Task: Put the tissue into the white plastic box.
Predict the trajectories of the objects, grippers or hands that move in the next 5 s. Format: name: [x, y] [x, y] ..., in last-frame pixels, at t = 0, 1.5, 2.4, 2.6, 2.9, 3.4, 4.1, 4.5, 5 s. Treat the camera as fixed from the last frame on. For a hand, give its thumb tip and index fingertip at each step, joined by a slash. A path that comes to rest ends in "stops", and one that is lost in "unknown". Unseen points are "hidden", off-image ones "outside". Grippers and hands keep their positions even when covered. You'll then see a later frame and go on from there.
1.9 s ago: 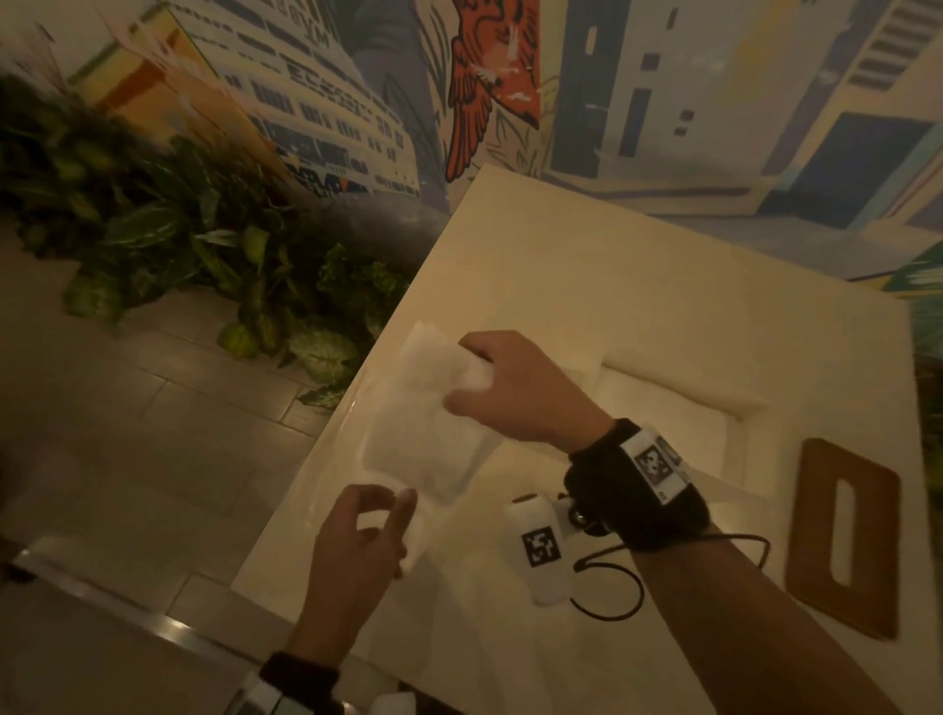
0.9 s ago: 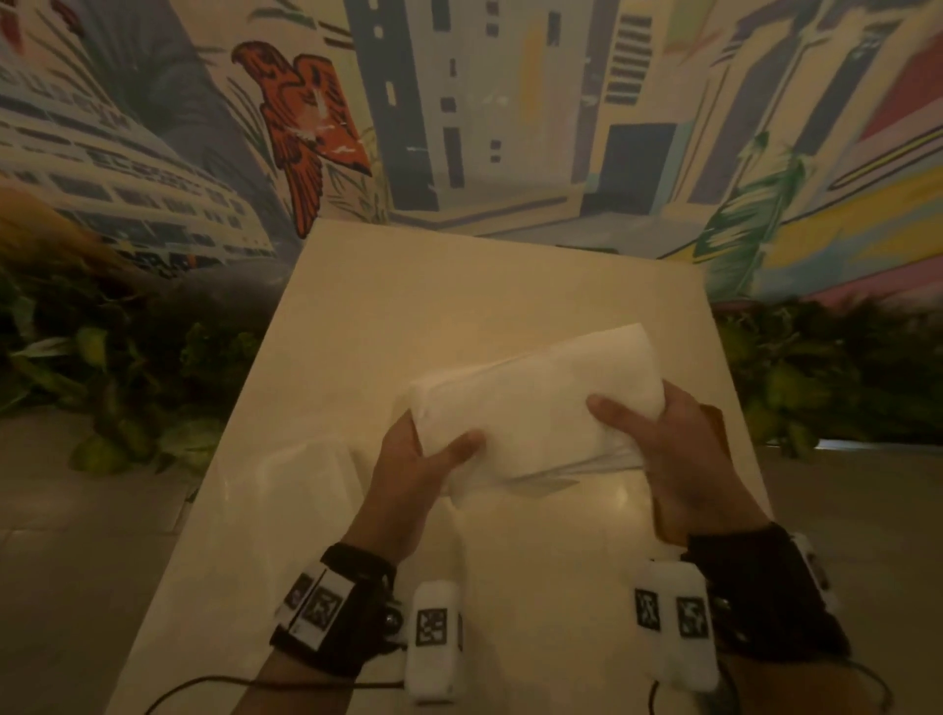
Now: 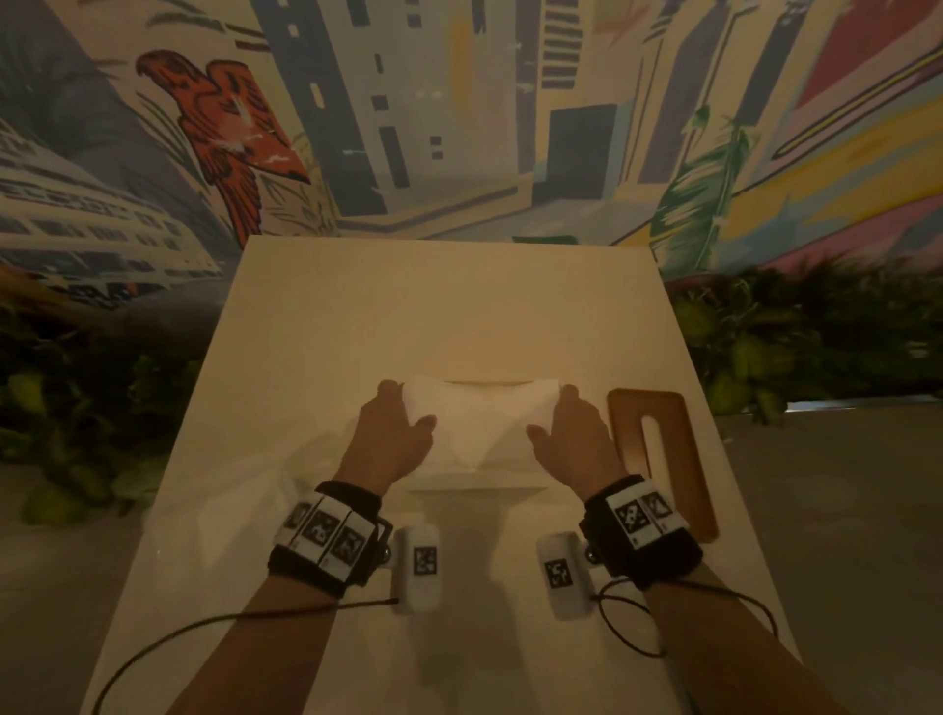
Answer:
stack of white tissues: [221, 516] [221, 516] [221, 516] [221, 516] [221, 516] [195, 621] [123, 614] [358, 483] [480, 436]
left hand: [428, 416]/[400, 389] [248, 633]/[229, 646] [258, 648]/[219, 626] [260, 649]/[221, 631] [258, 635]/[210, 627] [251, 617]/[200, 600] [115, 601]/[159, 569] [238, 460]/[317, 470] [430, 427]/[428, 421]
right hand: [532, 425]/[562, 391] [235, 523]/[229, 496] [234, 543]/[236, 503] [227, 566]/[217, 532] [222, 569]/[211, 561] [253, 566]/[262, 527] [216, 534]/[234, 503] [436, 439]/[432, 383] [531, 411]/[520, 408]

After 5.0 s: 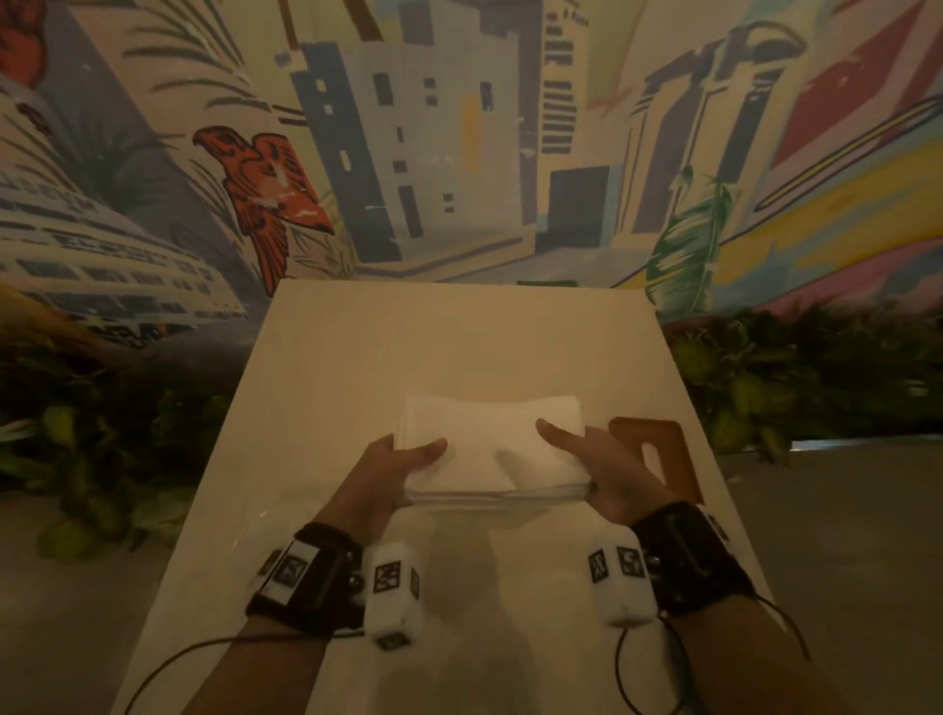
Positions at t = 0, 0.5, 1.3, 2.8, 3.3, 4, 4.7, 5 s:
stack of white tissues: hidden hidden hidden [285, 615] [285, 615] [275, 615] [365, 462] [467, 425]
left hand: [447, 441]/[444, 439] [440, 438]/[426, 425] [449, 461]/[453, 421] [296, 683]/[311, 690] [296, 686]/[310, 676] [295, 679]/[303, 660] [310, 506]/[305, 478] [385, 423]/[412, 414]
right hand: [537, 427]/[527, 427] [547, 428]/[552, 422] [543, 463]/[521, 425] [308, 565]/[308, 514] [303, 554]/[307, 529] [274, 589]/[284, 537] [381, 457]/[394, 434] [491, 393]/[500, 369]

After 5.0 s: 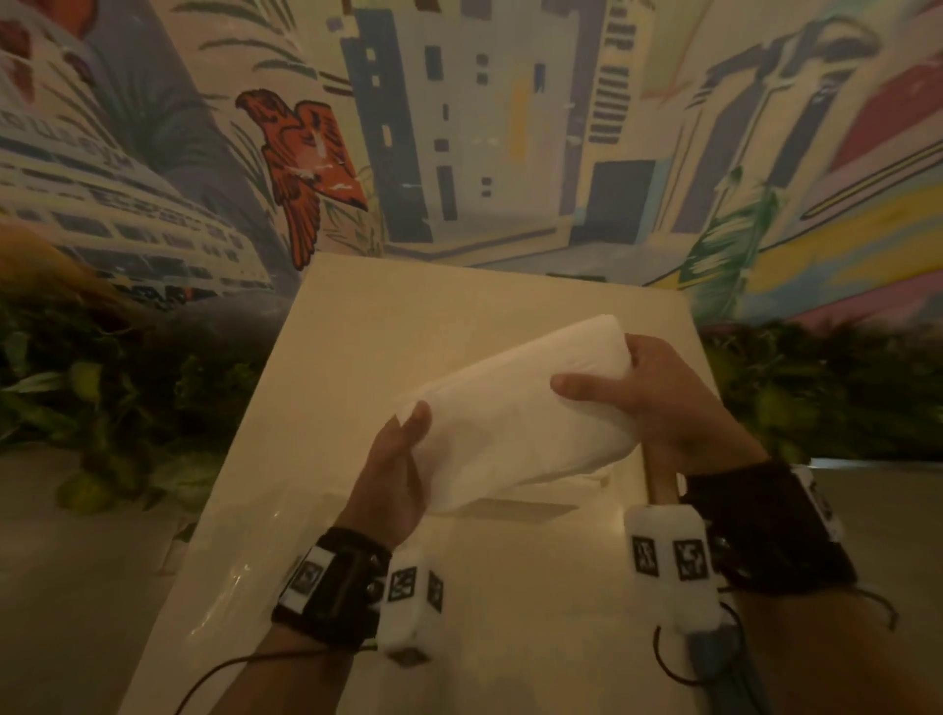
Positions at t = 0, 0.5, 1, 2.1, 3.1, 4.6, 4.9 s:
stack of white tissues: [523, 414] [534, 431] [535, 434] [536, 430] [532, 441] stops
left hand: [442, 406]/[460, 399] [488, 390]/[487, 402] [488, 410]/[466, 404] [473, 440]/[468, 392] [475, 470]/[489, 430] [474, 433]/[459, 436] [473, 440]/[463, 427]
right hand: [552, 384]/[561, 360] [591, 430]/[586, 433] [591, 458]/[604, 416] [580, 470]/[574, 468] [559, 482]/[553, 432] [562, 442]/[572, 448] [563, 442]/[577, 440]

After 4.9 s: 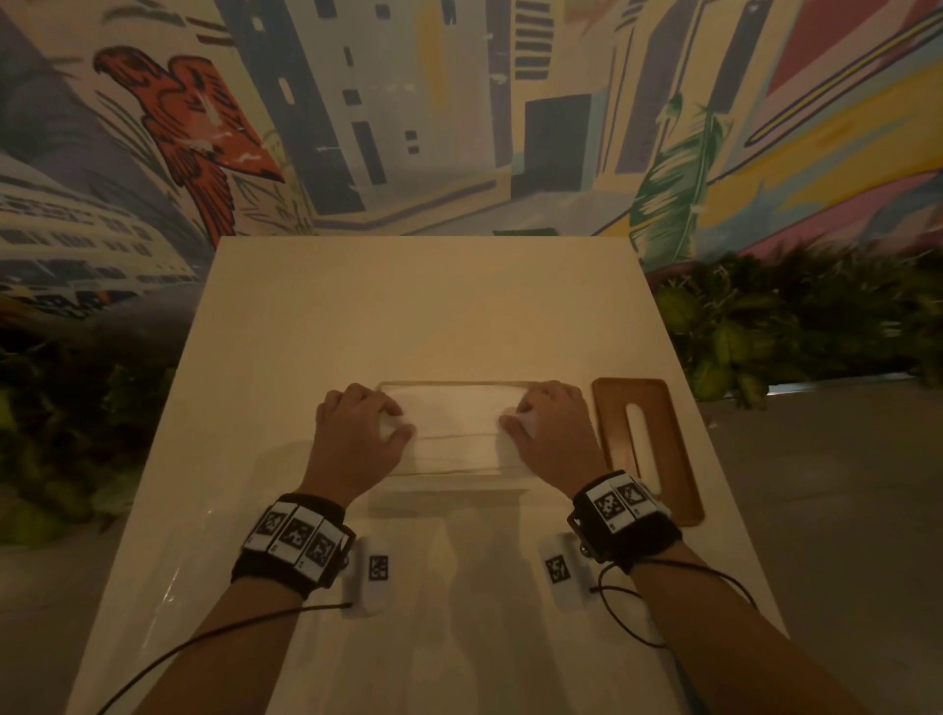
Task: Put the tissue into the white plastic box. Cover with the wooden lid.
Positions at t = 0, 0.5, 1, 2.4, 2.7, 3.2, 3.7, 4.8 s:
slotted wooden lid: [645, 447] [645, 447] [641, 444] [488, 410] [458, 423] [451, 424] [455, 425] [460, 427]
left hand: [408, 430]/[395, 416] [407, 434]/[392, 415] [390, 426]/[362, 399] [380, 424]/[382, 412] [378, 429]/[382, 404] [348, 396]/[350, 381] [412, 488]/[409, 366] [417, 490]/[408, 376]
right hand: [505, 418]/[520, 413] [466, 478]/[467, 433] [659, 446]/[684, 447] [493, 485]/[492, 431] [467, 489]/[464, 437] [465, 485]/[460, 437] [464, 483]/[461, 437] [512, 486]/[513, 374]

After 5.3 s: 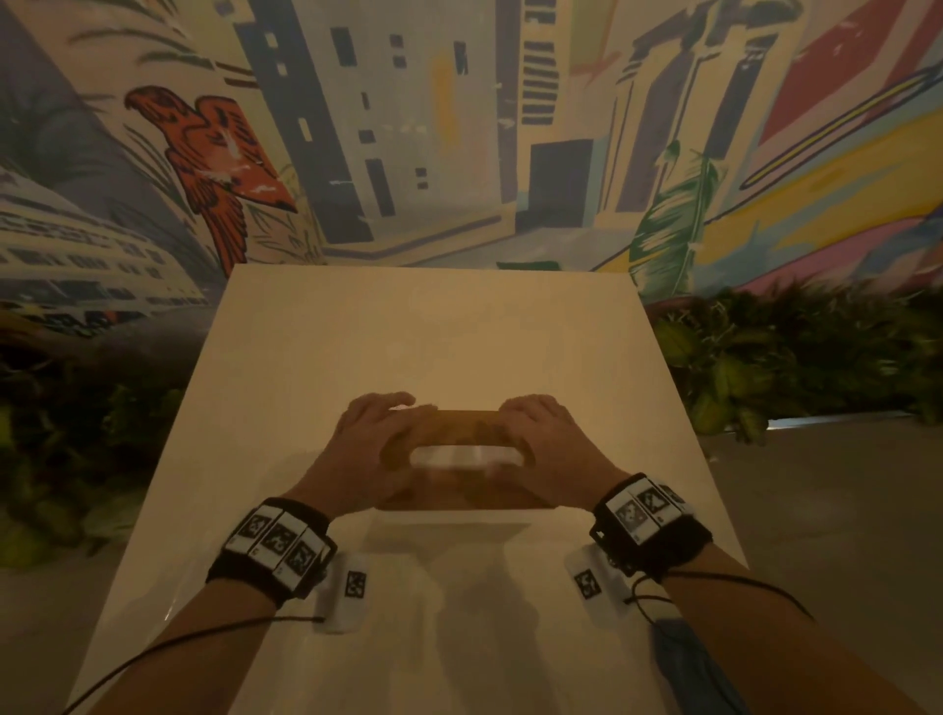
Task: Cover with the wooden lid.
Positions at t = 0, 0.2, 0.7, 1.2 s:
left hand: [434, 477]/[429, 414] [442, 448]/[441, 441] [436, 451]/[441, 450] [444, 467]/[445, 446]
right hand: [486, 472]/[490, 421] [485, 451]/[483, 447] [485, 449]/[486, 444] [469, 456]/[470, 452]

